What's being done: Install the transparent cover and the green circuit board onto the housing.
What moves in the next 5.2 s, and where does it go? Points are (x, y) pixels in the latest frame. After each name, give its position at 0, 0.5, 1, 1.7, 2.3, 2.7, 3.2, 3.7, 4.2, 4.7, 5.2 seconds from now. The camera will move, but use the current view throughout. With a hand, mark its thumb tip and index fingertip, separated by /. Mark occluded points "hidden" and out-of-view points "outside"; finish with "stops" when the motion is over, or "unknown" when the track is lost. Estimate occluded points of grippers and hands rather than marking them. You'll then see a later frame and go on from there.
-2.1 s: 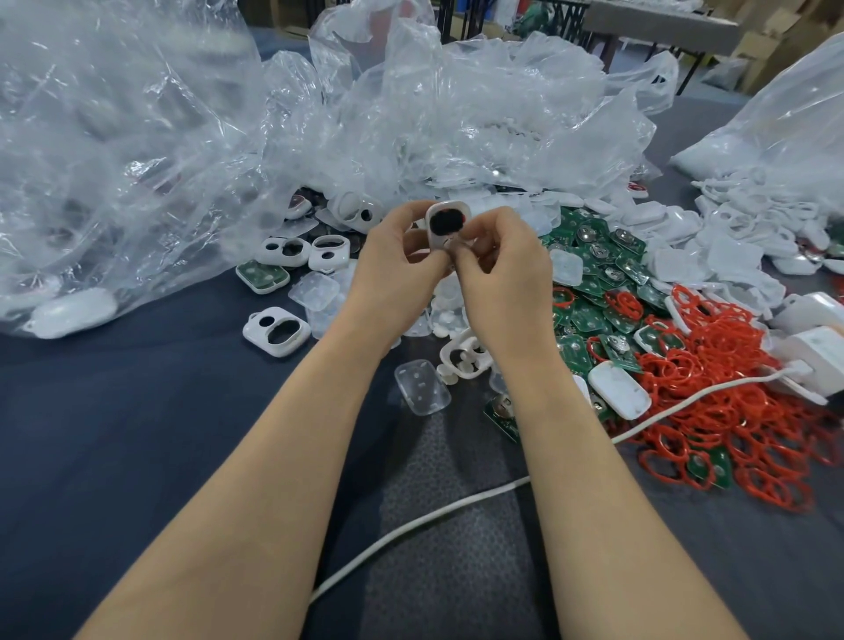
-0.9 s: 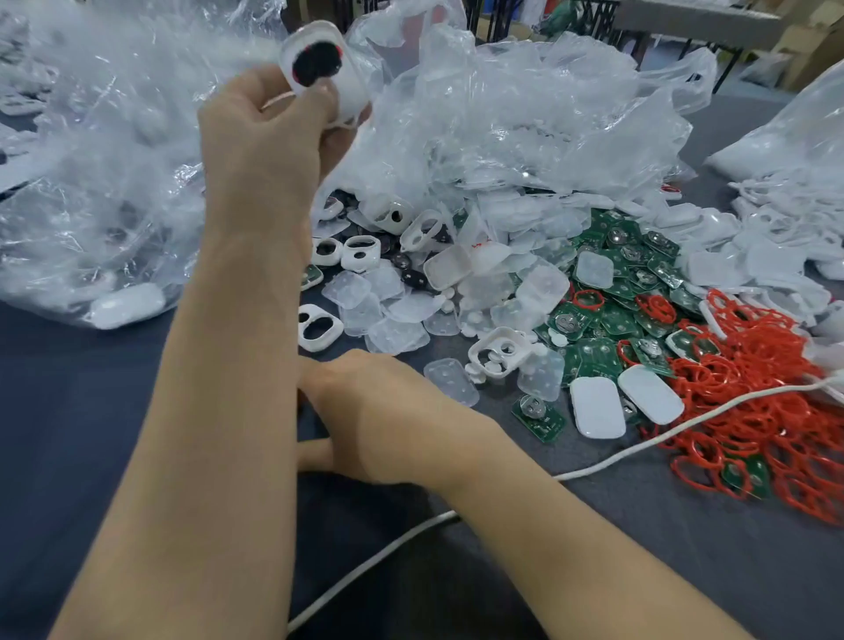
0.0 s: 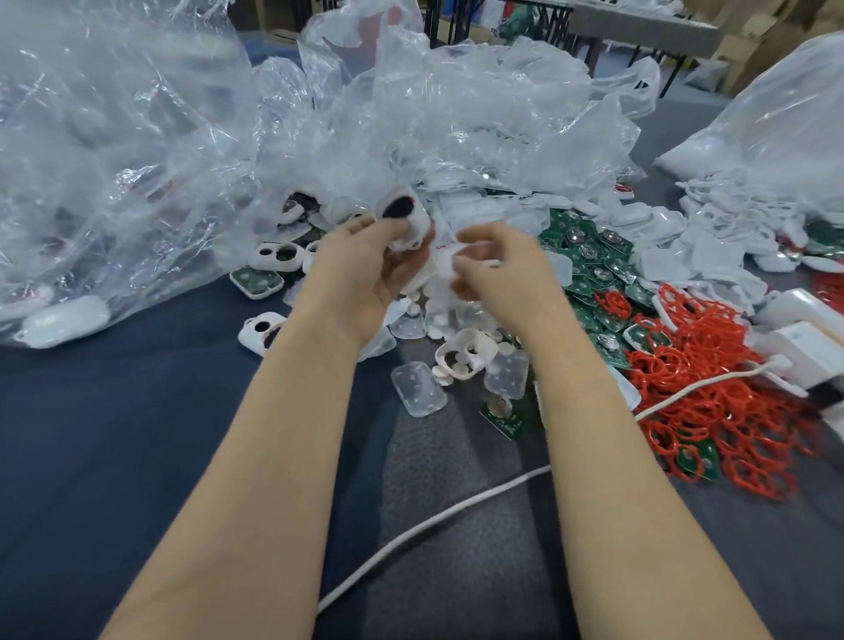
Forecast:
white housing with black button: (404, 219) (439, 261) (444, 258) (444, 255) (443, 254) (441, 255) (441, 252) (446, 254) (450, 251) (442, 255) (417, 243)
transparent cover: (450, 260) (496, 272) (476, 241) (480, 237) (472, 236) (484, 248) (498, 240) (448, 251) (450, 250) (442, 254) (417, 242)
left hand: (405, 228)/(405, 220) (436, 274)/(432, 251) (439, 262)/(439, 246) (442, 260)/(441, 244) (413, 228)/(449, 240) (415, 226)/(443, 241) (420, 247)/(431, 238) (439, 253)/(448, 242) (449, 254)/(448, 241) (445, 252)/(439, 242) (427, 245)/(407, 236)
right hand: (458, 260)/(454, 241) (494, 273)/(504, 261) (485, 231)/(495, 225) (492, 236)/(504, 206) (489, 241)/(493, 204) (503, 239)/(511, 230) (505, 231)/(507, 229) (452, 242)/(465, 237) (455, 245)/(476, 235) (460, 241)/(461, 245) (521, 246)/(524, 249)

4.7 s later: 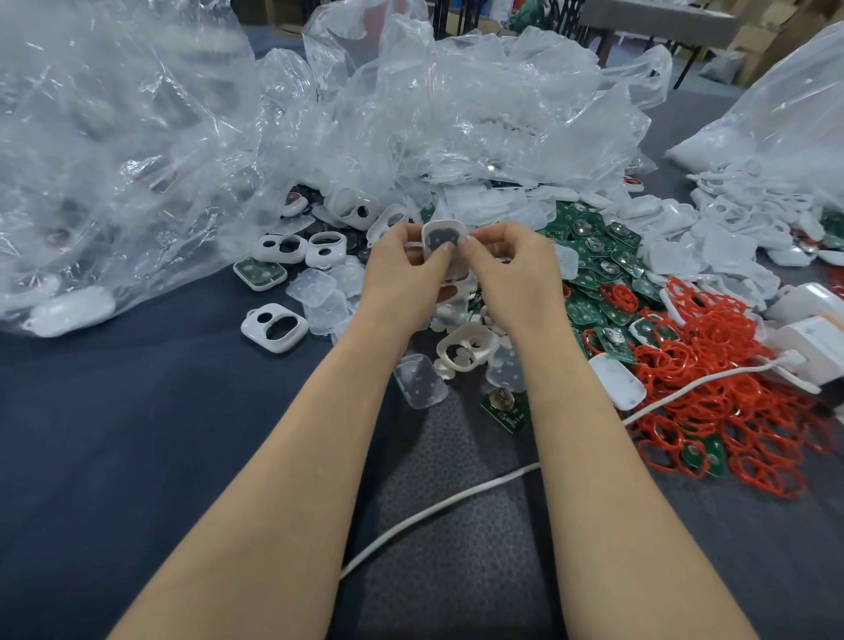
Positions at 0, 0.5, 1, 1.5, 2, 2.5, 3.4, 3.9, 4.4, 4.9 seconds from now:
white housing with black button: (446, 247) (420, 235) (423, 240) (421, 241) (455, 255) (451, 264) (459, 268) (459, 268) (456, 267) (462, 256)
transparent cover: (446, 245) (420, 233) (423, 238) (421, 240) (455, 254) (452, 261) (456, 278) hidden hidden hidden
green circuit board: hidden (537, 313) (537, 313) (532, 315) (493, 237) (520, 232) (463, 249) (460, 264) (456, 265) (460, 252)
left hand: (449, 243)/(443, 234) (431, 237)/(411, 228) (433, 254)/(420, 229) (425, 257)/(423, 233) (442, 244)/(457, 242) (461, 263)/(457, 250) (433, 231)/(464, 248) (424, 219)/(462, 253) (429, 219)/(461, 249) (460, 252)/(470, 241)
right hand: (463, 232)/(465, 236) (526, 238)/(529, 241) (533, 277)/(533, 258) (517, 314)/(541, 319) (507, 227)/(492, 206) (535, 216)/(535, 203) (473, 234)/(475, 225) (465, 245)/(461, 238) (467, 245)/(455, 234) (467, 239)/(474, 239)

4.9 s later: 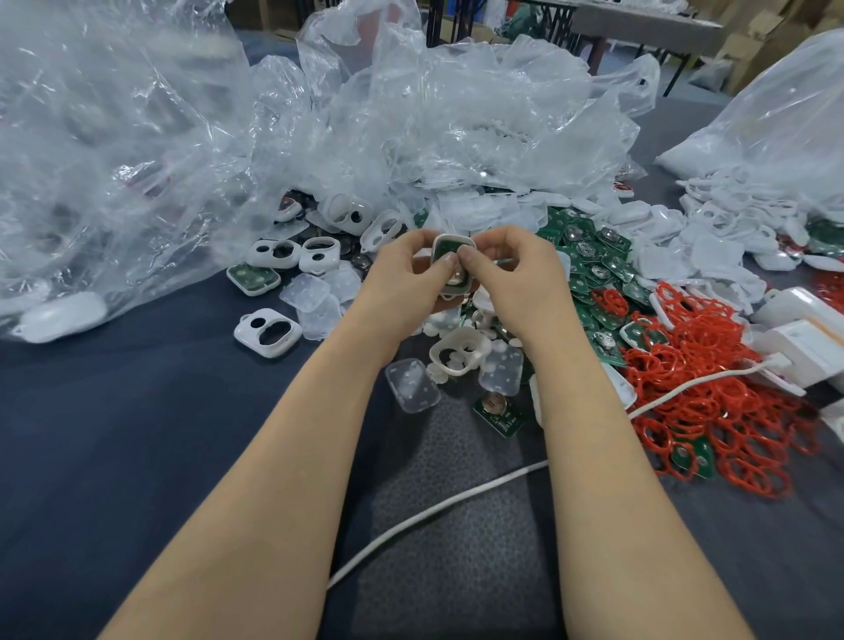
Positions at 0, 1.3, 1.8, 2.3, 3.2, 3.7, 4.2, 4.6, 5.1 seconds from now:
white housing with black button: (454, 261) (447, 254) (445, 256) (444, 257) (441, 259) (441, 260) (439, 261) (435, 261) (419, 247)
green circuit board: (452, 257) (446, 250) (445, 254) (444, 254) (441, 255) (439, 256) (438, 257) (435, 256) (419, 245)
left hand: (452, 257)/(462, 246) (447, 258)/(460, 236) (455, 263)/(465, 243) (429, 234)/(455, 241) (405, 220)/(446, 245) (405, 218)/(445, 246) (404, 218)/(442, 243) (429, 254)/(449, 248) (423, 247)/(420, 230)
right hand: (459, 244)/(466, 244) (458, 247)/(456, 239) (464, 243)/(454, 235) (462, 240)/(459, 233) (441, 262)/(446, 247) (444, 260)/(446, 247) (440, 263)/(445, 247) (456, 259)/(438, 251) (569, 251)/(554, 241)

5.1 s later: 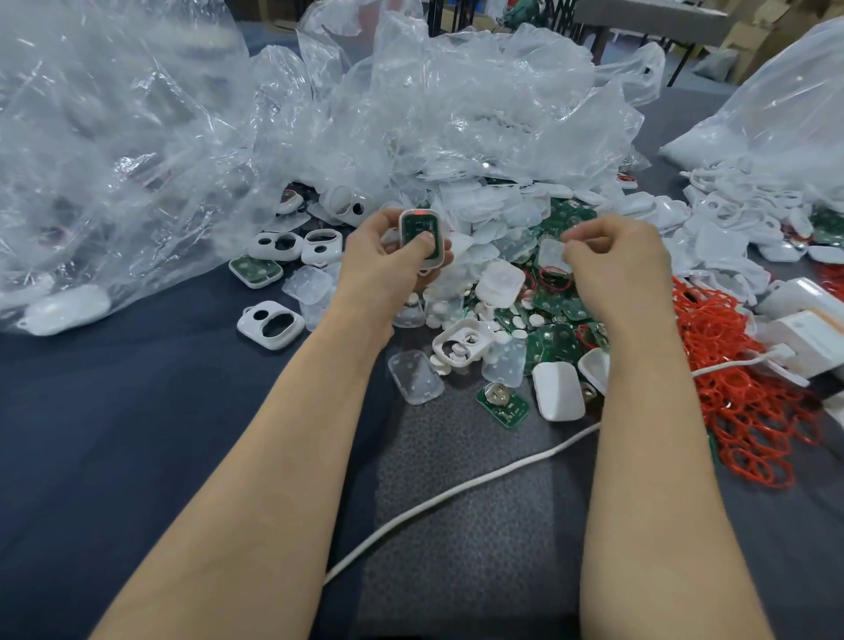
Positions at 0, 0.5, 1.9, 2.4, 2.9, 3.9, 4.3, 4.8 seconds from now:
white housing with black button: (421, 239) (428, 234) (429, 242) (438, 244) (436, 245) (580, 234) (607, 254) (542, 225)
green circuit board: (421, 236) (428, 230) (428, 238) (437, 240) (436, 241) (581, 230) (609, 251) (543, 222)
left hand: (425, 239)/(422, 221) (434, 235)/(431, 215) (434, 236)/(438, 227) (442, 239)/(445, 230) (441, 241)/(441, 231) (590, 236)/(589, 228) (620, 253)/(636, 251) (553, 228)/(555, 219)
right hand: (572, 242)/(557, 232) (579, 273)/(570, 256) (604, 253)/(617, 228) (559, 234)/(554, 240) (643, 256)/(629, 229) (680, 203)/(661, 195) (696, 161)/(624, 185) (629, 235)/(598, 219)

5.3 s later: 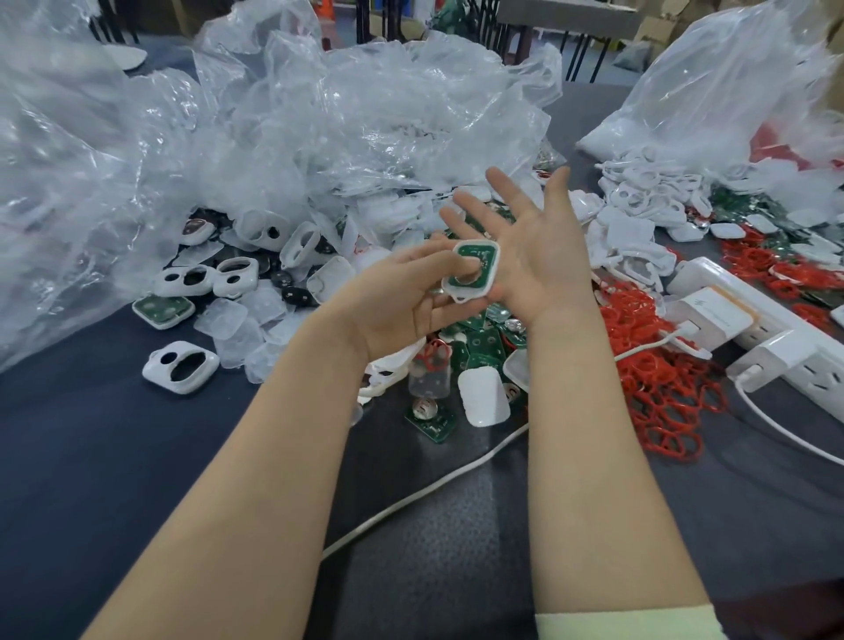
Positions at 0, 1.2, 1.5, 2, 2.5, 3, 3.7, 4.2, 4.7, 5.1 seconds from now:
white housing with black button: (471, 269) (375, 235) (360, 245) (340, 255) (343, 259) stops
green circuit board: (472, 265) (375, 231) (359, 239) (339, 251) (343, 257) (348, 258) hidden hidden hidden hidden
white back cover: (483, 396) (483, 396) (489, 387) (402, 219) (394, 232) (388, 228) (351, 254) stops
left hand: (477, 266)/(494, 254) (382, 239)/(379, 220) (364, 241)/(367, 226) (341, 253)/(337, 240) (341, 255)/(347, 238) (347, 260)/(349, 239) (330, 251)/(345, 234) (346, 254)/(347, 228) (356, 255)/(347, 223) (360, 250)/(352, 229)
right hand: (553, 167)/(477, 176) (448, 367)/(472, 348) (458, 389)/(480, 363) (412, 209)/(400, 225) (404, 240)/(408, 228) (394, 236)/(404, 232) (368, 257)/(361, 247) (367, 257)/(374, 249) (367, 253)/(377, 254) (362, 258)/(377, 260)

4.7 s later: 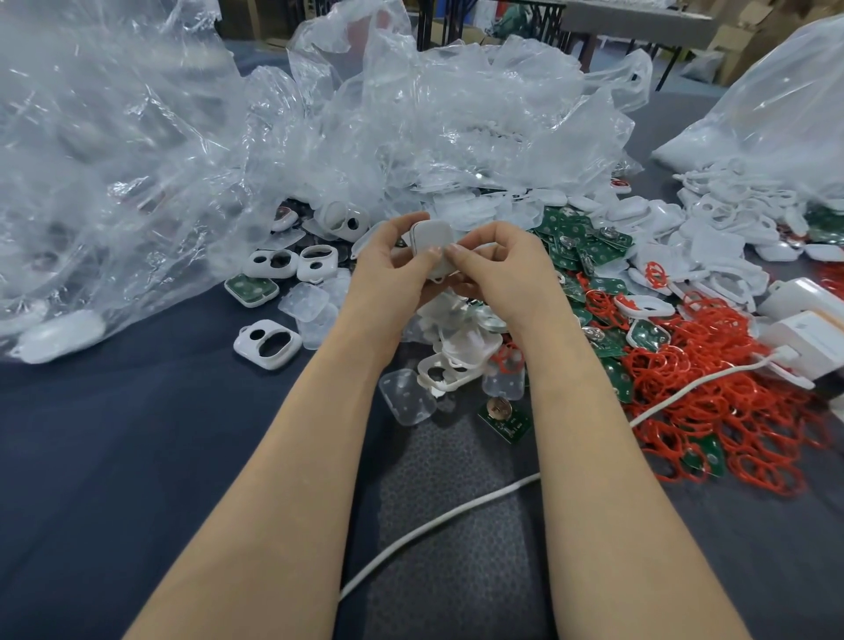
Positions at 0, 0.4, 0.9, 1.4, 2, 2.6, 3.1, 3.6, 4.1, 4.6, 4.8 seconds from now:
white housing with black button: (431, 253) (430, 254) (430, 254) (422, 249) (421, 243) (418, 243) (416, 242) (413, 237) (404, 239) (422, 257) (427, 256)
white back cover: (434, 247) (431, 248) (430, 249) (425, 242) (424, 236) (420, 237) (419, 236) (415, 231) (404, 233) (420, 250) (425, 250)
left hand: (436, 250)/(430, 218) (441, 245)/(436, 224) (424, 240)/(433, 222) (378, 209)/(424, 222) (403, 234)/(420, 214) (404, 241)/(413, 213) (399, 229)/(407, 214) (386, 227)/(403, 211) (398, 224)/(402, 216) (403, 241)/(419, 232) (405, 241)/(423, 232)
right hand: (446, 249)/(456, 251) (441, 254)/(456, 257) (441, 253)/(452, 253) (411, 251)/(441, 218) (414, 239)/(439, 213) (412, 239)/(434, 217) (407, 243)/(430, 225) (408, 240)/(430, 217) (401, 238)/(417, 230) (441, 247)/(432, 233) (446, 245)/(434, 220)

